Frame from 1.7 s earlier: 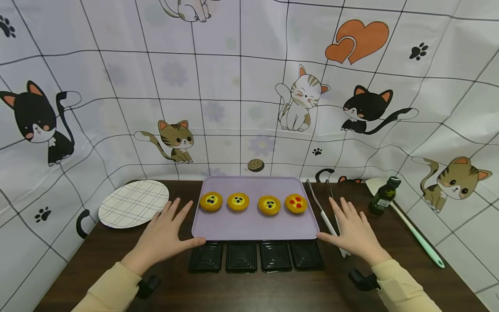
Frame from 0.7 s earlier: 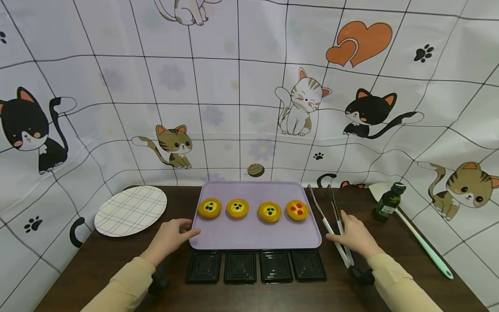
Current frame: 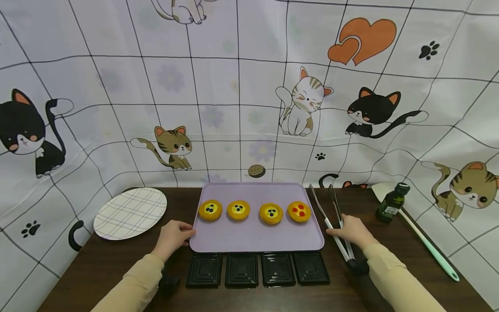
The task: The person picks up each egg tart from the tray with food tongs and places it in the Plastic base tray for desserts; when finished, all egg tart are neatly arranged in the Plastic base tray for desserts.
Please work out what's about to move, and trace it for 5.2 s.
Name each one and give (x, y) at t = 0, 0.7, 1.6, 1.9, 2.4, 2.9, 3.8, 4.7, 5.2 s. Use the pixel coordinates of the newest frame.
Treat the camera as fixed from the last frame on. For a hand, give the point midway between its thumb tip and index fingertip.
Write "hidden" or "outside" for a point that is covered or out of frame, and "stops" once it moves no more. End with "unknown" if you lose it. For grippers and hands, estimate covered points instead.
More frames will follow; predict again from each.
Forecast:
metal food tongs: (335, 225) (335, 225) (336, 219) (340, 218) (352, 221) (360, 229) (349, 236) (337, 231) (341, 234)
right hand: (332, 223) (330, 220) (335, 221) (340, 220) (348, 221) (355, 228) (341, 235) (329, 230) (332, 230)

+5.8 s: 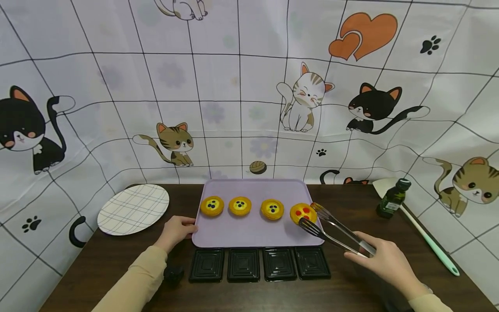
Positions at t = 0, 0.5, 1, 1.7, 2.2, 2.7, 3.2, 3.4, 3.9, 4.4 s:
metal food tongs: (355, 245) (366, 268) (373, 289) (376, 285) (365, 264) (346, 240) (326, 226) (323, 224) (316, 220) (316, 222)
egg tart with red berries: (303, 214) (309, 233) (312, 251) (313, 256) stops
right hand: (345, 240) (355, 263) (362, 282) (366, 279) (354, 258) (336, 238) (319, 224) (316, 222) (309, 219) (309, 221)

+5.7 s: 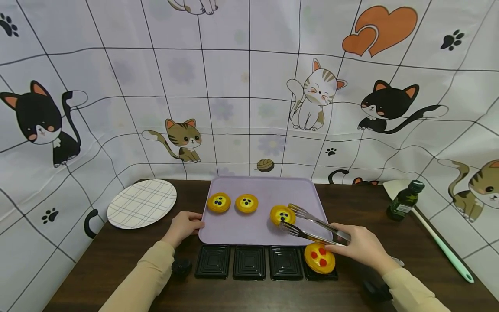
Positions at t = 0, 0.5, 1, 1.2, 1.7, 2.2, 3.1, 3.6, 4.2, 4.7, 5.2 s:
metal food tongs: (332, 235) (337, 248) (342, 261) (344, 267) (344, 271) (344, 272) (344, 272) (343, 269) (333, 250) (318, 231) (306, 215)
egg tart with blueberries: (283, 217) (283, 228) (285, 239) (285, 245) (284, 251) (283, 255) stops
right hand: (323, 234) (327, 246) (331, 257) (332, 263) (333, 268) (333, 269) (333, 270) (331, 266) (324, 249) (310, 230) (299, 214)

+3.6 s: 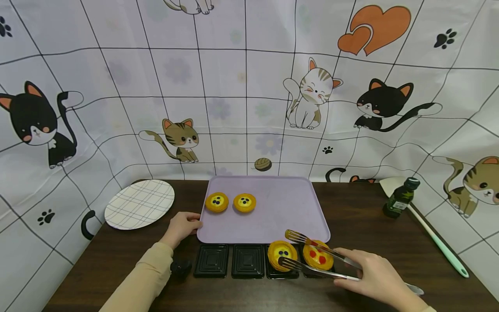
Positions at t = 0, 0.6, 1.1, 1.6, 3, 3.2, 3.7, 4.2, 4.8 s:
metal food tongs: (340, 266) (331, 247) (316, 228) (303, 213) (289, 209) (291, 210) (299, 229) (309, 247) (309, 258)
egg tart with blueberries: (244, 203) (244, 203) (244, 203) (244, 203) (244, 200) (244, 201) (245, 218) (250, 235) (248, 249)
right hand: (328, 263) (322, 247) (308, 228) (297, 213) (283, 209) (285, 211) (292, 228) (300, 245) (297, 258)

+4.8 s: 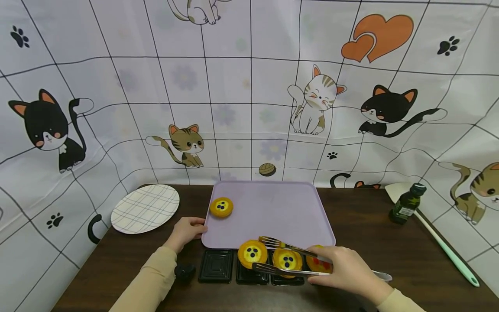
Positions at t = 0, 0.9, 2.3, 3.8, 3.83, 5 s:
metal food tongs: (314, 263) (315, 266) (301, 238) (261, 211) (261, 212) (270, 232)
egg tart with blueberries: (221, 207) (221, 207) (221, 207) (221, 208) (221, 208) (219, 228)
right hand: (302, 263) (305, 266) (291, 237) (256, 212) (256, 212) (263, 232)

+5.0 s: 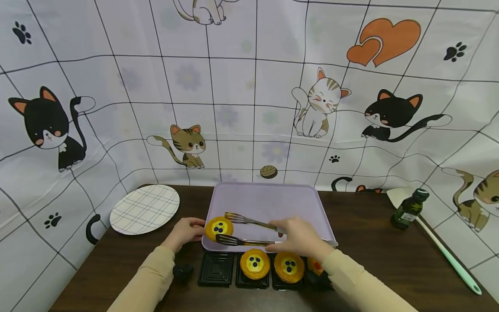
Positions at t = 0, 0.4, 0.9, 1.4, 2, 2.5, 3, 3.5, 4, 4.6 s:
metal food tongs: (271, 236) (274, 248) (272, 260) (273, 263) (273, 264) (275, 262) (290, 256) (309, 249) (324, 239) (343, 229)
egg tart with blueberries: (219, 230) (218, 242) (215, 258) (215, 264) stops
right hand: (264, 236) (265, 248) (264, 260) (264, 264) (264, 264) (266, 261) (279, 256) (298, 245) (317, 238) (339, 229)

